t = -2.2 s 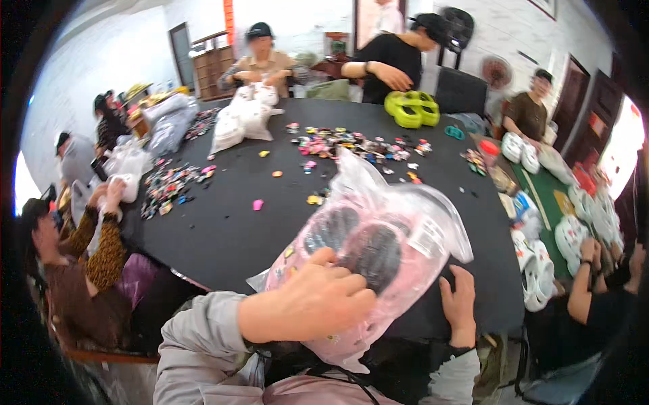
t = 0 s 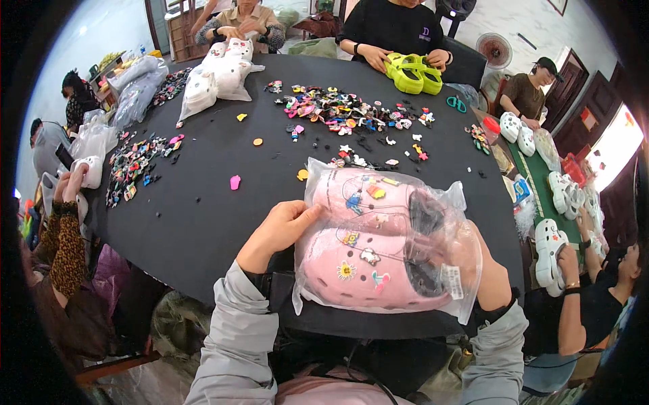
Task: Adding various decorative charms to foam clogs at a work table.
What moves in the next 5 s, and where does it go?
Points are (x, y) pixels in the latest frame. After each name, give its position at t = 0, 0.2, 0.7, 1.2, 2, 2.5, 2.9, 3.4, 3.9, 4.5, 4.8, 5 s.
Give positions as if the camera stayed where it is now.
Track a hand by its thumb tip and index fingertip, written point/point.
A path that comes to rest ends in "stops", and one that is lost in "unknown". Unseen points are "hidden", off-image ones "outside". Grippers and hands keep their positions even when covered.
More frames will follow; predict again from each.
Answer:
pair of pink foam clogs: (377, 243) (388, 242) (425, 277) (404, 302) (444, 268) (464, 274) stops
translucent plastic bag with barcode label: (387, 241) (396, 244) (321, 237) (327, 259) (288, 217) (282, 280) (227, 295) (293, 301) (349, 383) (452, 282) (486, 269) (530, 249)
left hand: (318, 207)/(313, 221) (317, 197)/(319, 209) (224, 174)/(256, 164) (302, 203)/(302, 195) (190, 173)/(196, 165) (184, 231)/(171, 210) (210, 229)/(200, 215) (318, 290)/(293, 287) (362, 352)/(373, 333) (436, 275)/(449, 255) (458, 302)/(481, 258) (441, 308)/(457, 245)
right hand: (433, 258)/(431, 245) (441, 261)/(443, 252) (476, 306)/(481, 291) (458, 324)/(459, 310) (485, 297)/(491, 283) (371, 355)/(415, 287) (323, 348)/(313, 333) (324, 348)/(326, 329) (356, 350)/(366, 334) (376, 342)/(415, 299) (458, 305)/(469, 293) (517, 272)/(525, 264)

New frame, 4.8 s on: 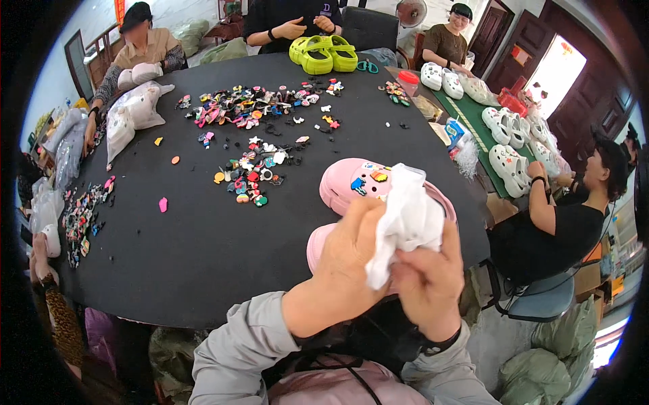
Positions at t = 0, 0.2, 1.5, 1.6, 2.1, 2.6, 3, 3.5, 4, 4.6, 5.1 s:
pair of pink foam clogs: (360, 197) (360, 197) (374, 222) (369, 222) (364, 223) (375, 222) (373, 227) (374, 232) (350, 251) (344, 255) (344, 253)
translucent plastic bag with barcode label: (408, 218) (460, 183) (433, 199) (430, 199) (424, 200) (425, 180) (426, 201) (424, 201) (396, 206) (392, 210) (387, 206)
left hand: (393, 259)/(395, 207) (380, 270)/(371, 201) (357, 277)/(343, 227) (358, 278)/(344, 227) (360, 275)/(343, 224) (364, 273)/(347, 221) (345, 233)/(341, 213) (344, 211)/(321, 182) (276, 219)/(274, 198) (224, 117)/(223, 112) (291, 152)/(292, 144)
right hand: (388, 262)/(394, 247) (454, 211)/(459, 201) (437, 226)/(435, 206) (438, 224)/(433, 209) (437, 231)/(428, 197) (413, 227)/(417, 190) (412, 236)/(417, 222) (413, 235)/(416, 224) (386, 253)/(389, 234) (384, 260)/(388, 238) (384, 257)/(381, 232)

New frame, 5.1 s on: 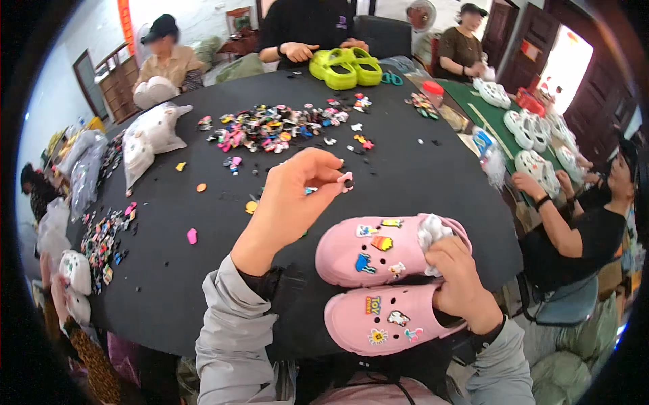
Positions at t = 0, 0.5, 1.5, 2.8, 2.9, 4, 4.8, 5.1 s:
translucent plastic bag with barcode label: (432, 235) (437, 239) (441, 250) (439, 243) (438, 242) (440, 255) (434, 237) (432, 237)
small pink charm: (347, 181) hidden hidden (416, 302) (415, 303) (409, 291) stops
left hand: (336, 185)/(337, 176) (374, 222)/(382, 218) (401, 299)/(407, 294) (422, 338)/(434, 313) (421, 342)/(437, 313) (357, 223)/(355, 221) (357, 220)/(354, 217) (352, 220)/(348, 218)
right hand: (428, 285)/(427, 262) (429, 291)/(429, 268) (431, 305)/(431, 277) (430, 300)/(431, 269) (430, 300)/(431, 268) (432, 303)/(431, 287) (440, 280)/(430, 261) (436, 282)/(429, 262)

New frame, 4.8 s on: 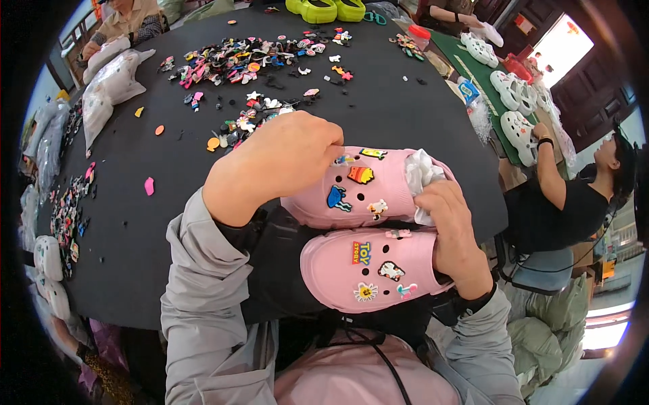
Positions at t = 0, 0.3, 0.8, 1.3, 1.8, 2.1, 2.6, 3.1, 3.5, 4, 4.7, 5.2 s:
pair of pink foam clogs: (372, 228) (371, 228) (376, 229) (377, 229) (372, 231) (370, 230) (408, 225) (535, 154) (526, 143) (493, 134) (486, 158) (486, 158)
translucent plastic bag with barcode label: (422, 174) (422, 171) (429, 171) (430, 170) (425, 176) (421, 177) (484, 180) (557, 152) (548, 151) hidden hidden hidden
small pink charm: (399, 234) (399, 234) (399, 234) (399, 234) (399, 234) (399, 234) (404, 231) (515, 140) hidden hidden hidden hidden
left hand: (332, 150)/(328, 148) (327, 151)/(321, 149) (333, 157)/(337, 151) (334, 160)/(339, 151) (318, 149)/(317, 144) (323, 146)/(322, 138) (322, 139)/(324, 130) (326, 204)/(333, 164) (335, 210)/(338, 169) (345, 211)/(347, 170) (314, 205)/(309, 172) (172, 360)/(170, 358)
right hand: (427, 225)/(419, 202) (424, 227)/(417, 203) (421, 231)/(415, 206) (420, 234)/(416, 205) (423, 231)/(416, 203) (420, 229)/(413, 202) (414, 223)/(411, 212) (529, 161)/(528, 157) (531, 157)/(531, 154) (497, 161)/(505, 146) (441, 196)/(448, 176) (449, 176)/(454, 162)

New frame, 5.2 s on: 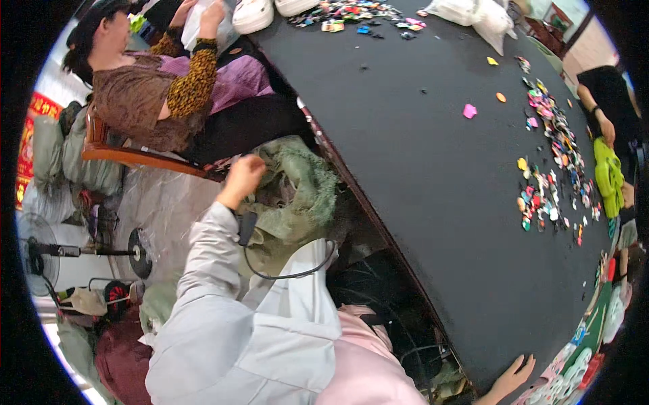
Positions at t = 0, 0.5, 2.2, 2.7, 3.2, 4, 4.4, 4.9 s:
pair of white foam clogs with charms: hidden hidden hidden hidden (597, 282) (553, 335) (549, 339) (541, 318)
translucent plastic bag with black print: hidden hidden hidden hidden (594, 293) (542, 354) (542, 342) (537, 325)
left hand: (257, 166)/(257, 162) (302, 185)/(300, 182) (297, 58)/(308, 28) unknown
right hand: (521, 353)/(530, 352) (516, 360)/(526, 357) (506, 341)/(520, 340) (507, 345)/(520, 344) (504, 347)/(518, 347) (495, 386)/(505, 385) (528, 392)/(541, 389) (532, 379)/(542, 372)

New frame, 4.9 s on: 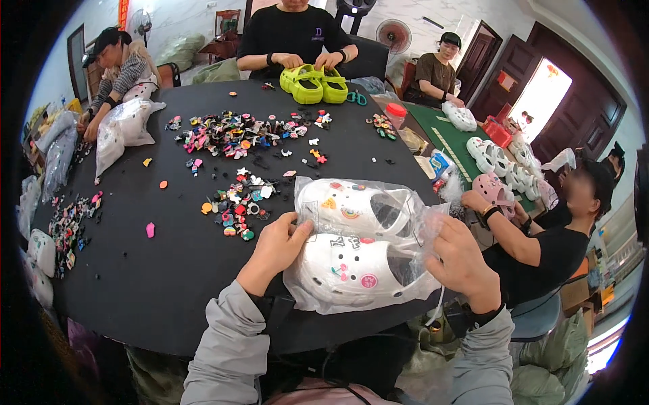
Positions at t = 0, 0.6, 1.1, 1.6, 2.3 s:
pair of white foam clogs with charms: (355, 243) (360, 243) (356, 242) (357, 242) (413, 252)
translucent plastic bag with black print: (365, 245) (375, 244) (366, 245) (365, 248) (322, 235)
left hand: (310, 225)/(294, 217) (310, 224)/(295, 215) (310, 225)/(295, 218) (305, 225)/(294, 216) (239, 190)/(242, 197)
right hand: (430, 257)/(429, 244) (447, 238)/(453, 225) (410, 256)/(399, 238) (396, 250)/(395, 235) (457, 275)/(463, 261)

